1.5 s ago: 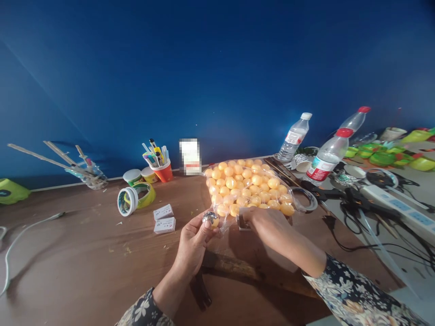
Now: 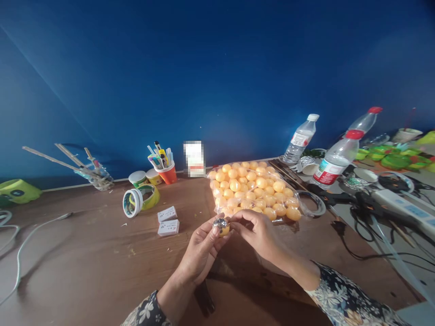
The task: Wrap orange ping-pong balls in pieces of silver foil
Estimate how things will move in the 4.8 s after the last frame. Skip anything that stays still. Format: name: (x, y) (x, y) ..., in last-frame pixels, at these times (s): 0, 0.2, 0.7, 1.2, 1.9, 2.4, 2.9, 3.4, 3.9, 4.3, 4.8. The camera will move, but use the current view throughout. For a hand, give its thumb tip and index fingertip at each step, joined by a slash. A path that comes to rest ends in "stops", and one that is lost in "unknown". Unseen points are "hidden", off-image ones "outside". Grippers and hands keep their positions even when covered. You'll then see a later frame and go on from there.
left hand: (219, 226)/(224, 215) (217, 225)/(223, 215) (215, 222)/(219, 212) (221, 227)/(220, 209) (224, 230)/(221, 211) (225, 231)/(222, 211) (226, 232)/(223, 211) (228, 232)/(224, 213) stops
right hand: (230, 224)/(229, 224) (233, 226)/(230, 224) (234, 223)/(233, 225) (234, 223)/(232, 225) (229, 228)/(231, 230) (229, 228)/(232, 230) (229, 229)/(232, 232) (230, 229)/(234, 232) stops

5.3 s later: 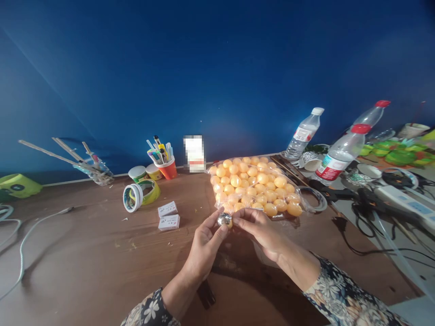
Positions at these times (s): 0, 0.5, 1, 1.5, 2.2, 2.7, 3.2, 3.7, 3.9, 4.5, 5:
orange ping-pong ball partly covered in silver: (225, 220) (221, 221) (217, 218) (214, 217) (217, 218) stops
left hand: (226, 225)/(225, 208) (219, 219)/(222, 206) (212, 217)/(218, 207) (205, 213)/(219, 212) (223, 225)/(217, 207) (219, 222)/(216, 208) (214, 217)/(216, 206) (220, 221)/(218, 205) stops
right hand: (232, 219)/(235, 222) (229, 222)/(232, 223) (267, 217)/(264, 227) (257, 221)/(254, 228) (260, 223)/(255, 228) (257, 222)/(253, 224) (241, 214)/(241, 217) (227, 217)/(230, 217) (226, 222)/(230, 222) stops

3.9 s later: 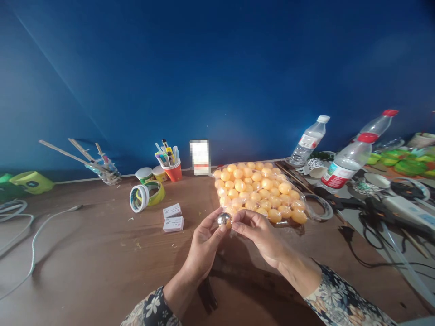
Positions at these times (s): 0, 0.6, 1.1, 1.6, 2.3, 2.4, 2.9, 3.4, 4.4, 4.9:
left hand: (227, 226)/(224, 208) (227, 226)/(223, 209) (226, 225)/(223, 208) (226, 227)/(223, 209) (228, 226)/(225, 208) (228, 227)/(225, 209) (229, 228)/(226, 211) (230, 228)/(227, 211) (224, 224)/(224, 207) (217, 217)/(220, 208)
right hand: (231, 225)/(235, 225) (230, 224)/(233, 225) (231, 225)/(233, 226) (231, 226)/(233, 227) (231, 226)/(235, 228) (231, 226)/(235, 228) (231, 226)/(236, 229) (232, 227)/(236, 229) (232, 222)/(235, 221) (254, 204)/(254, 203)

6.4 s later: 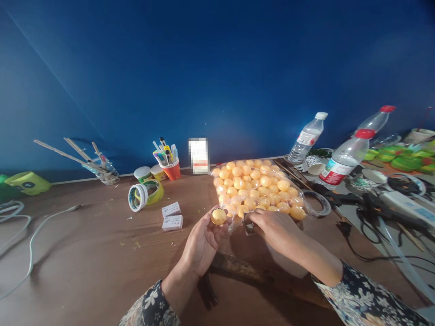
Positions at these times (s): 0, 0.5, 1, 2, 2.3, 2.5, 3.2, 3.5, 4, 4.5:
left hand: (212, 213)/(219, 206) (220, 219)/(222, 209) (221, 221)/(221, 208) (213, 215)/(217, 207) (213, 215)/(219, 207) (215, 218)/(218, 215) (214, 217)/(217, 209) (218, 219)/(221, 209) (216, 217)/(220, 207) (217, 217)/(221, 211)
right hand: (260, 221)/(255, 228) (242, 217)/(237, 215) (235, 216)/(237, 218) (235, 214)/(236, 215) (235, 215)/(236, 217) (235, 216)/(236, 218) (235, 217)/(235, 219) (235, 217)/(235, 219) (233, 219)/(236, 220) (239, 221)/(227, 214)

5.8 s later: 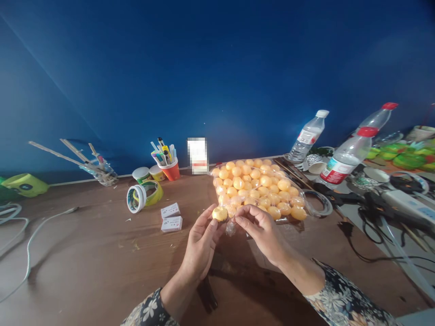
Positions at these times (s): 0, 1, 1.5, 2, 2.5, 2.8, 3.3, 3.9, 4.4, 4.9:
orange ping-pong ball partly covered in silver: (220, 214) (223, 221) (222, 219) (224, 219) stops
left hand: (216, 220)/(216, 207) (221, 222)/(222, 215) (215, 218)/(217, 206) (218, 219)/(219, 210) (218, 220)/(221, 210) stops
right hand: (235, 217)/(237, 220) (233, 222)/(235, 225) (231, 223)/(233, 226) (231, 223)/(233, 226) (230, 224)/(234, 226) (231, 223)/(234, 226) (232, 223)/(234, 226) (232, 223)/(236, 229) stops

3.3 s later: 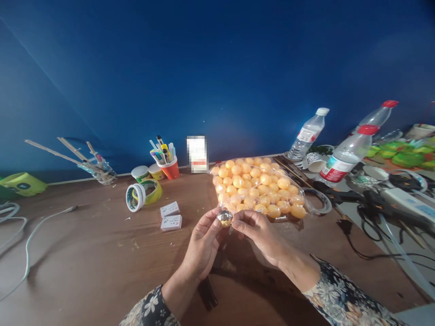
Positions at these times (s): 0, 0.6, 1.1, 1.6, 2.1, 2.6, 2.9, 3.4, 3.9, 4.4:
right hand: (231, 222)/(234, 225) (232, 222)/(236, 227) (231, 223)/(236, 229) (231, 222)/(235, 228) (231, 222)/(235, 227) (232, 221)/(235, 227) (232, 221)/(238, 226) (232, 222)/(237, 227) (232, 218)/(234, 221) (235, 224)/(223, 215)

